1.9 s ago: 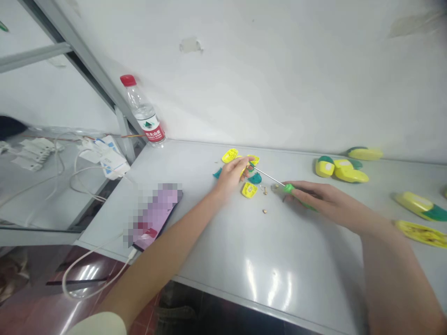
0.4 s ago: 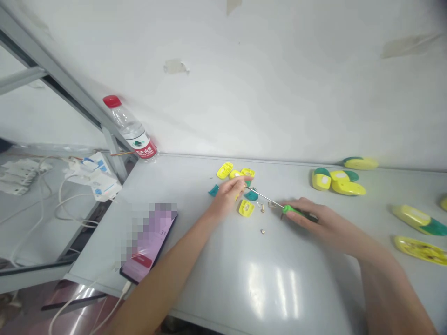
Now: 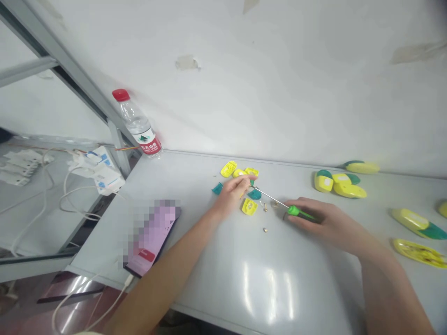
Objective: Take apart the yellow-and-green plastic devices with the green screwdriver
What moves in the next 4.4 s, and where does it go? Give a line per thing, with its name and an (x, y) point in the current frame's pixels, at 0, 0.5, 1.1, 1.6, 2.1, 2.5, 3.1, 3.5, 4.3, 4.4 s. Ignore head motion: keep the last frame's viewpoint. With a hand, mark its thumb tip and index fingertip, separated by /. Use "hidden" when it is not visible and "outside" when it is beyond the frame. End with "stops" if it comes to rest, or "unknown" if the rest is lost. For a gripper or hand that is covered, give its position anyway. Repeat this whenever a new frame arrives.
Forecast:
green-handled screwdriver: (293, 210) (292, 207) (295, 204) (293, 206) (292, 207) (294, 207) (295, 206) (294, 205) (295, 198) (286, 200)
oval yellow plastic shell half: hidden hidden (244, 191) (243, 191) (243, 189) (243, 181) (243, 182) (238, 190) (250, 201) (252, 203)
left hand: (252, 178)/(258, 180) (252, 177)/(257, 179) (254, 180)/(259, 182) (252, 179)/(258, 183) (252, 178)/(257, 183) (253, 181)/(257, 179) (256, 186)/(257, 178) (247, 174)/(255, 176) (254, 180)/(264, 180) (259, 184)/(268, 184)
right hand: (288, 217)/(279, 205) (293, 215)/(282, 202) (291, 211)/(284, 205) (289, 215)/(283, 209) (290, 212)/(290, 218) (289, 213)/(299, 221) (289, 211)/(302, 221) (290, 210)/(303, 221) (267, 201)/(277, 198) (264, 204)/(273, 201)

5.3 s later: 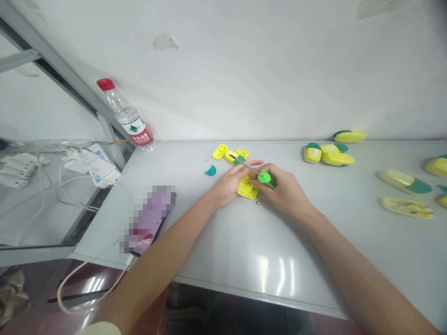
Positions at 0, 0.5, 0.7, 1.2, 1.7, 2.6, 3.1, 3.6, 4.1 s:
left hand: (252, 165)/(262, 163) (255, 164)/(261, 163) (257, 165)/(264, 164) (256, 165)/(265, 164) (258, 166)/(267, 166) (261, 168)/(262, 166) stops
right hand: (253, 181)/(255, 179) (254, 182)/(257, 180) (256, 183)/(257, 182) (258, 184)/(257, 182) (257, 184)/(257, 184) (261, 179)/(263, 177) stops

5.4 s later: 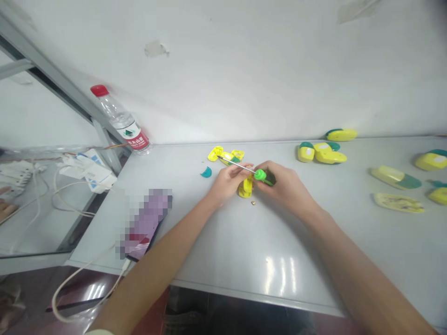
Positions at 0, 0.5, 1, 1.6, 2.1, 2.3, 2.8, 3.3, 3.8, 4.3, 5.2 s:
green-handled screwdriver: (260, 174) (260, 175) (261, 177) (259, 177) (263, 175) (278, 169) (269, 171) (271, 164) (265, 174) stops
oval yellow plastic shell half: (247, 185) (246, 186) (246, 189) (245, 189) (239, 178) (243, 178) (223, 169) (224, 169) (226, 175) stops
small brass terminal piece: hidden hidden hidden hidden hidden hidden hidden (238, 161) (224, 155) stops
left hand: (254, 169)/(254, 166) (256, 170)/(255, 167) (258, 174)/(258, 167) (260, 175)/(258, 169) (250, 165)/(250, 165) (247, 162)/(247, 160) (257, 181)/(255, 175) (239, 162)/(240, 161) (225, 157)/(226, 154) stops
right hand: (257, 181)/(257, 178) (256, 181)/(257, 179) (257, 183)/(258, 180) (257, 184)/(258, 181) (261, 182)/(263, 179) (267, 177)/(270, 174) (261, 180)/(267, 179) (262, 168)/(268, 171) (263, 176)/(273, 190) (263, 177)/(274, 191) (262, 176)/(269, 188)

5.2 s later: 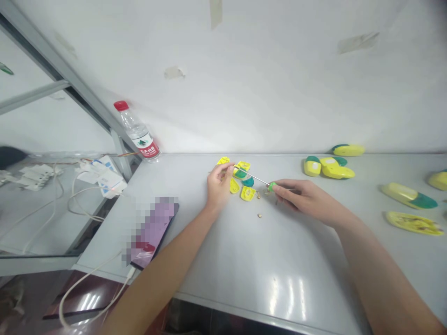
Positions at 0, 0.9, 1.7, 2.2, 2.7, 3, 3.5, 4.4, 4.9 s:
green-handled screwdriver: (272, 187) (264, 191) (269, 187) (270, 187) (272, 188) (274, 189) (276, 181) (287, 173) (282, 178)
small brass terminal piece: (233, 167) (230, 166) (232, 166) (233, 165) (236, 166) (237, 167) (260, 181) hidden hidden
left hand: (234, 165)/(235, 164) (233, 164)/(231, 163) (233, 164)/(232, 160) (234, 164)/(233, 161) (236, 165)/(235, 163) (236, 165)/(236, 163) (258, 181)/(260, 177) (253, 183)/(257, 179) (251, 190)/(257, 181)
right hand: (269, 189)/(276, 201) (264, 192)/(266, 198) (266, 192)/(265, 190) (268, 192)/(268, 192) (271, 191)/(266, 192) (271, 193)/(266, 191) (263, 188)/(268, 185) (277, 179)/(280, 177) (276, 184)/(276, 182)

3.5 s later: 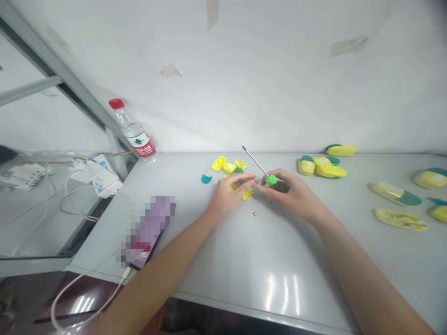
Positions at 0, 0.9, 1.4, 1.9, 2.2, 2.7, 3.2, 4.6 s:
green-handled screwdriver: (271, 180) (282, 172) (277, 177) (272, 180) (270, 183) (277, 179) (275, 181) (270, 178)
squarish yellow plastic casing half: (247, 195) (247, 195) (245, 189) (238, 187) (243, 188) (245, 189) stops
left hand: (254, 180)/(256, 176) (249, 182)/(253, 178) (247, 189)/(253, 180) (236, 180)/(246, 173) (245, 186)/(252, 183) (254, 196)/(257, 196) (255, 190)/(257, 190) (257, 182)/(255, 177)
right hand: (259, 187)/(264, 184) (273, 178)/(275, 176) (271, 183)/(272, 181) (266, 187)/(267, 184) (265, 189)/(266, 187) (272, 186)/(272, 184) (268, 189)/(270, 185) (259, 185)/(262, 181)

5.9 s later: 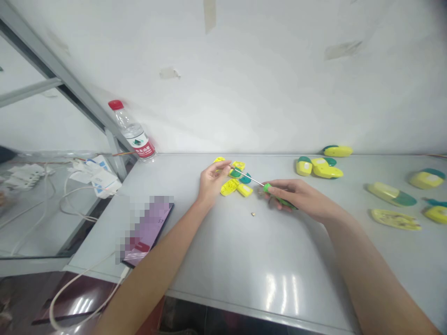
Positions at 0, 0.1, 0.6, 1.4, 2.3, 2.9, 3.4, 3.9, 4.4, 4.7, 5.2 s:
green-handled screwdriver: (267, 188) (267, 190) (273, 186) (270, 187) (272, 190) (279, 177) (273, 179) stops
small brass terminal piece: (230, 166) (231, 166) (235, 170) (234, 169) (235, 170) (248, 176) (253, 186) (255, 189) stops
left hand: (232, 166)/(231, 163) (233, 166)/(232, 162) (235, 170)/(236, 167) (236, 170)/(235, 167) (237, 171)/(237, 170) (248, 177)/(248, 173) (255, 188)/(258, 181) (255, 191)/(258, 184) (257, 191)/(261, 187) (257, 191)/(260, 190) (257, 191)/(257, 190)
right hand: (265, 189)/(260, 195) (265, 192)/(265, 203) (269, 188)/(265, 187) (269, 191)/(267, 190) (268, 194)/(263, 189) (262, 179)/(270, 184) (255, 185)/(265, 186) (254, 185)/(266, 187) (257, 186)/(266, 188) (256, 188)/(264, 189) (256, 188)/(262, 186)

